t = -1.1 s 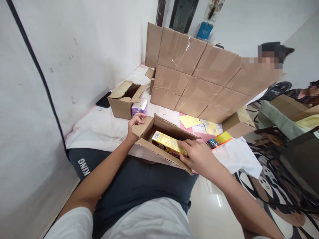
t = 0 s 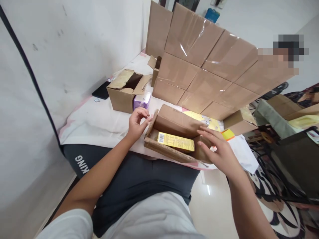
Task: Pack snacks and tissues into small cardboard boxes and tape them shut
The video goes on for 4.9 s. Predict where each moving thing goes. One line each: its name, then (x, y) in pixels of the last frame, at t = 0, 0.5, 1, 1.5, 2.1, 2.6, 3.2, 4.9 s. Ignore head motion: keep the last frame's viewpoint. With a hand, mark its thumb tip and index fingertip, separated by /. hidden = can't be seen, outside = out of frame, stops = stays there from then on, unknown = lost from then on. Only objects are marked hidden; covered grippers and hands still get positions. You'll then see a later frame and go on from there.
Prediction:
small cardboard box: (177, 138) (174, 139) (176, 136) (176, 136) (181, 125) stops
orange and blue tape dispenser with yellow roll: (227, 135) (227, 135) (227, 135) (227, 135) (227, 146) (249, 187) (280, 173) hidden
strip of clear tape: hidden hidden hidden hidden hidden hidden (226, 185) (178, 154)
left hand: (151, 118)/(147, 117) (156, 125)/(158, 131) (156, 129)/(158, 116) (172, 146)/(175, 131) (187, 138)/(188, 133) (218, 185)/(218, 191) (219, 195)/(213, 207) (177, 153)/(175, 159)
right hand: (198, 142)/(195, 132) (222, 152)/(201, 137) (203, 137)/(211, 124) (239, 149)/(242, 146) (226, 138)/(223, 136) (242, 189)/(222, 184) (293, 164)/(267, 155) unknown

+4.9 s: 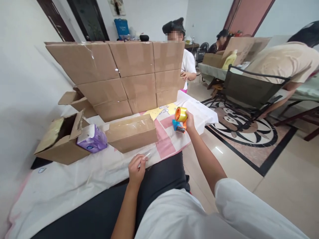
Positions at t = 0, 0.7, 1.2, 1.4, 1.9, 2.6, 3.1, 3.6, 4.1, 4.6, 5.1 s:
small cardboard box: (132, 133) (132, 133) (132, 133) (132, 133) (132, 133) (134, 133) (137, 130) (134, 121) (148, 131) stops
strip of clear tape: (146, 157) (135, 154) (135, 154) (137, 154) (141, 108) (125, 122) (127, 115) (128, 93) (134, 92) (150, 112) (146, 118)
left hand: (144, 157)/(148, 162) (131, 155)/(138, 162) (132, 152)/(138, 164) (136, 153)/(140, 164) (151, 152)/(156, 159) (126, 146)/(122, 132) (128, 145)/(120, 131) (135, 134)/(116, 120) (144, 134)/(127, 112) (148, 137)/(140, 119) (148, 137)/(145, 119)

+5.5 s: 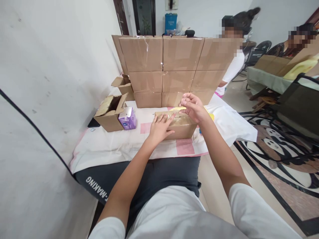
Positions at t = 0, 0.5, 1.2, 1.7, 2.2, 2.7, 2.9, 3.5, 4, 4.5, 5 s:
small cardboard box: (176, 125) (176, 126) (176, 125) (175, 125) (175, 126) (175, 125) (175, 125) (175, 123) (175, 125) (176, 121) (168, 109)
strip of clear tape: (180, 113) (179, 110) (183, 120) (177, 116) (182, 123) (178, 115) (178, 114) (173, 112) (173, 116) (163, 113) (163, 113)
left hand: (172, 132)/(174, 114) (173, 131)/(170, 111) (173, 130)/(170, 112) (177, 133)/(168, 109) (177, 137)/(170, 111) (176, 130)/(169, 111) (175, 128)/(169, 110) (174, 127)/(167, 108) (176, 126)/(170, 109) (180, 127)/(176, 114) (170, 124)/(171, 117)
right hand: (183, 103)/(184, 97) (180, 105)/(181, 102) (187, 107)/(185, 102) (179, 107)/(179, 103) (186, 111)/(186, 106) (180, 110)/(181, 106) (181, 109)/(181, 105) (172, 104)/(172, 104) (169, 108)/(170, 108) (205, 108)/(205, 108) (197, 113)/(195, 113)

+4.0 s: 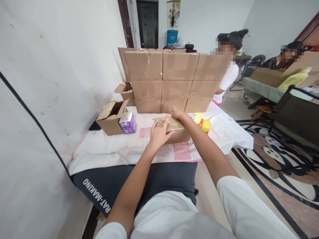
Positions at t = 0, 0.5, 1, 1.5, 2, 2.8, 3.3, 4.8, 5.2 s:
small cardboard box: (172, 130) (175, 128) (166, 129) (157, 127) (156, 127) (152, 123) (152, 123) (218, 106) (218, 106)
strip of clear tape: (171, 121) (162, 118) (162, 118) (162, 118) (162, 118) (162, 118) (162, 118) hidden hidden
small white label sticker: hidden hidden (194, 119) (196, 111) (189, 108) (172, 122) hidden (219, 110) (219, 110)
left hand: (174, 131)/(168, 114) (177, 132)/(173, 120) (168, 129)/(169, 122) (156, 126)/(160, 120) (157, 124)/(160, 118) (156, 127)/(162, 117) (155, 128)/(161, 117) (177, 127)/(181, 126) (116, 120)/(113, 110)
right hand: (168, 114)/(169, 114) (202, 115)/(202, 114) (194, 119)/(193, 119) (189, 111)/(191, 111) (186, 101)/(185, 104) (175, 120)/(174, 121) (176, 128)/(171, 126) (215, 112)/(215, 111) (136, 129)/(133, 114)

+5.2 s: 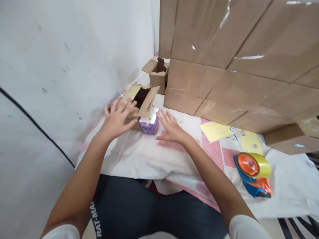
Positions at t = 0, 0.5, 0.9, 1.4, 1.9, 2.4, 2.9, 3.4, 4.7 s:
small cardboard box with worn, taped flaps: (137, 106) (138, 110) (156, 137) (152, 147) (154, 139) (151, 132) (153, 135) (160, 132) (160, 129)
purple tissue pack: (149, 122) (171, 126) (285, 136) (194, 143) (186, 141) (178, 132) (153, 135) (158, 130) (158, 130)
left hand: (136, 119)/(134, 103) (137, 120)/(136, 118) (157, 162)/(144, 161) (140, 153)/(135, 150) (144, 139)/(146, 136) (140, 130)/(144, 128) (132, 125)/(132, 125) (133, 123)/(143, 117) (135, 125)/(143, 122)
right hand: (158, 137)/(160, 114) (176, 122)/(181, 114) (291, 163)/outside (176, 148)/(200, 137) (171, 149)/(186, 139) (179, 143)/(189, 113) (157, 136)/(144, 130) (179, 126)/(178, 117) (191, 124)/(184, 124)

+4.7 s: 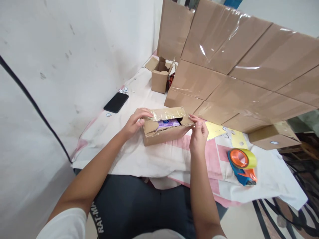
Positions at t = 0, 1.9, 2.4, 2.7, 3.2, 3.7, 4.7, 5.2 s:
orange and blue tape dispenser with yellow roll: (243, 165) (243, 165) (243, 165) (243, 165) (220, 161) (197, 145) stops
left hand: (146, 120)/(152, 119) (150, 119)/(154, 118) (151, 119)/(155, 119) (140, 112)/(150, 106) (171, 152)/(173, 150) (189, 163)/(190, 149) (192, 158)/(187, 153) (186, 161)/(185, 159)

